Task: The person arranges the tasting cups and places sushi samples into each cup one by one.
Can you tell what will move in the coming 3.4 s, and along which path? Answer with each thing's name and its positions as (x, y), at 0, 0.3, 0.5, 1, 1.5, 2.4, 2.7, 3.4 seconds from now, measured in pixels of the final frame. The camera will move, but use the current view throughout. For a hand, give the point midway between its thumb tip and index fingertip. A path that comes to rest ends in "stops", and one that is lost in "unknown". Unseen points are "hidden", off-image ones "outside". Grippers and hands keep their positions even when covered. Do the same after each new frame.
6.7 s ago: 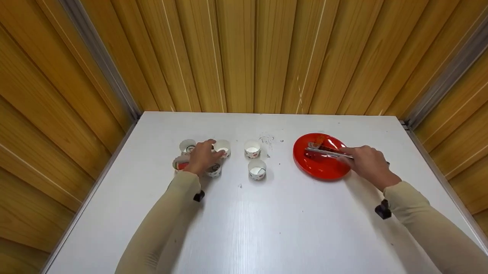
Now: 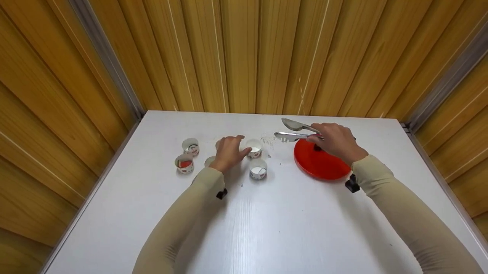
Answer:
metal tongs: (307, 132) (314, 133) (318, 133) (327, 136) (335, 138) (340, 140) stops
right hand: (313, 140) (321, 141) (325, 140) (335, 144) (344, 147) stops

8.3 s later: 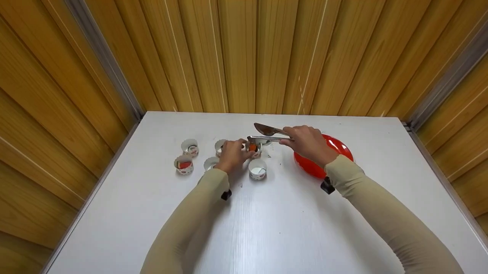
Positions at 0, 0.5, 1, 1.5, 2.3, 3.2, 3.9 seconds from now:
metal tongs: (278, 135) (284, 136) (298, 138) (318, 144) (339, 154) (349, 162) (348, 163)
left hand: (255, 151) (255, 150) (254, 150) (254, 150) (254, 142) (235, 144) (226, 148)
right hand: (284, 143) (291, 144) (306, 147) (326, 150) (350, 161) (361, 174) (360, 175)

